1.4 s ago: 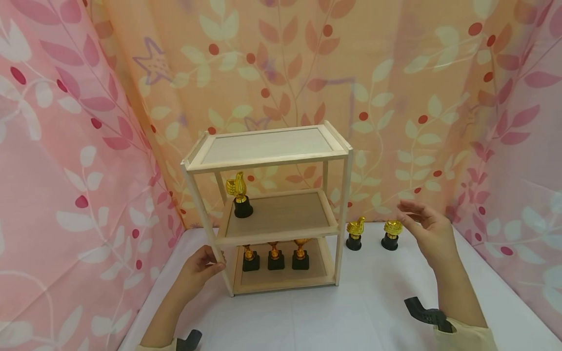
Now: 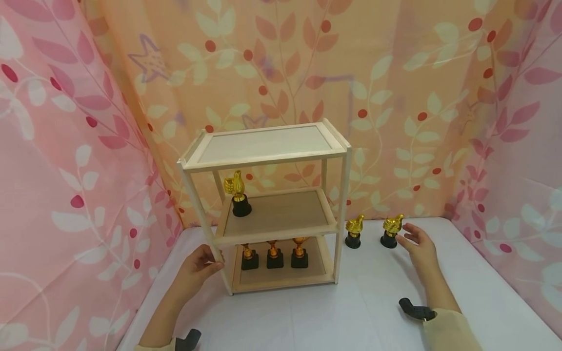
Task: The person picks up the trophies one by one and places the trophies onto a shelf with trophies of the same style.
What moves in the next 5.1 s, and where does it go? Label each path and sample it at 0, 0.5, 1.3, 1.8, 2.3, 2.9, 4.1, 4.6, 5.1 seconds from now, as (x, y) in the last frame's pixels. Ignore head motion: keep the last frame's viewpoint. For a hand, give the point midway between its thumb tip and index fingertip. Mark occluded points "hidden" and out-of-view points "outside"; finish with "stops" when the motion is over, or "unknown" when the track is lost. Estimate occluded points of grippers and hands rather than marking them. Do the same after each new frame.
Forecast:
gold thumbs-up trophy with black base: (391, 232) (391, 232) (391, 234) (391, 223) (394, 208) (395, 201) (378, 209) (380, 210) (352, 224)
right hand: (402, 230) (395, 236) (393, 237) (392, 228) (394, 214) (396, 207) (376, 217) (379, 220) (353, 234)

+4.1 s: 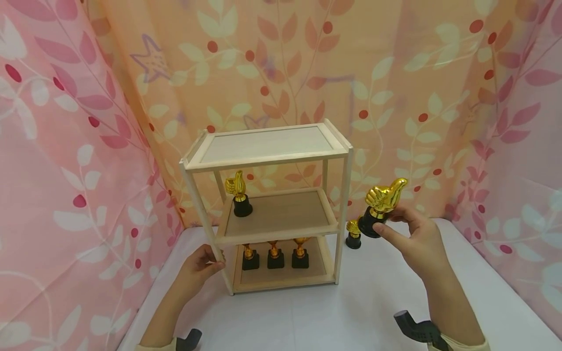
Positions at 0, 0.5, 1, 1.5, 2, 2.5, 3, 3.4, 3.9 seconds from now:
gold thumbs-up trophy with black base: (379, 210) (382, 211) (354, 224) (319, 226) (302, 218) (285, 201) (273, 196) (269, 194) (265, 192)
right hand: (377, 217) (381, 220) (354, 234) (322, 235) (304, 226) (286, 210) (274, 202) (270, 200) (267, 199)

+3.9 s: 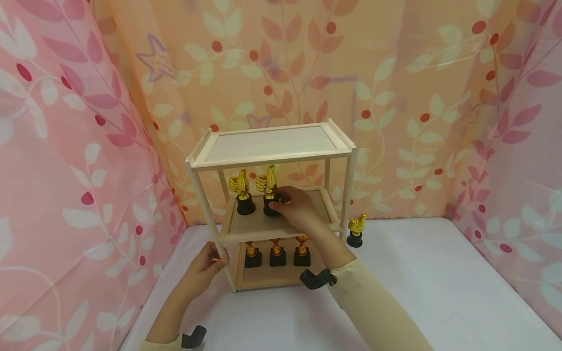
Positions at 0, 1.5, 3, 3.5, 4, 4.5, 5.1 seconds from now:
right hand: (270, 197) (267, 195) (283, 204) (307, 228) (330, 234) (356, 222) (371, 209)

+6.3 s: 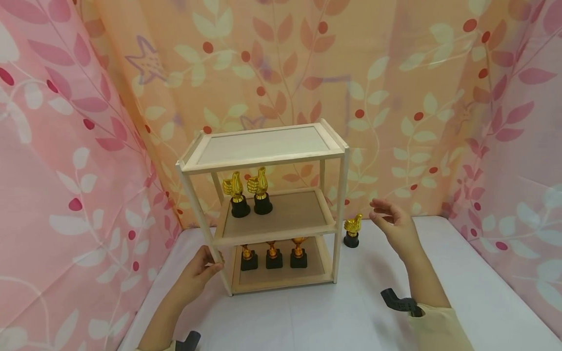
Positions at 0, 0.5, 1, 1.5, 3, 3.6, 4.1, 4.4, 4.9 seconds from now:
gold thumbs-up trophy with black base: (352, 231) (352, 231) (352, 231) (353, 232) (352, 234) (353, 232) (358, 223) (361, 216) (370, 206)
right hand: (372, 208) (367, 215) (362, 225) (358, 231) (354, 238) (354, 235) (357, 227) (359, 221) (367, 211)

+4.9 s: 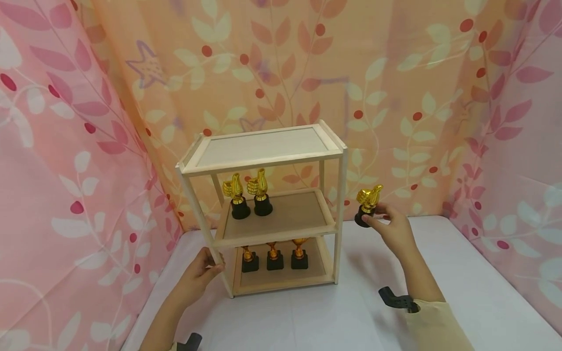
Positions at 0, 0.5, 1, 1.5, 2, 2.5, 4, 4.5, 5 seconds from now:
gold thumbs-up trophy with black base: (368, 206) (373, 201) (376, 199) (376, 201) (361, 211) (335, 223) (291, 195) (291, 192) (292, 189)
right hand: (367, 211) (373, 207) (376, 206) (375, 210) (361, 221) (335, 233) (292, 201) (292, 197) (293, 193)

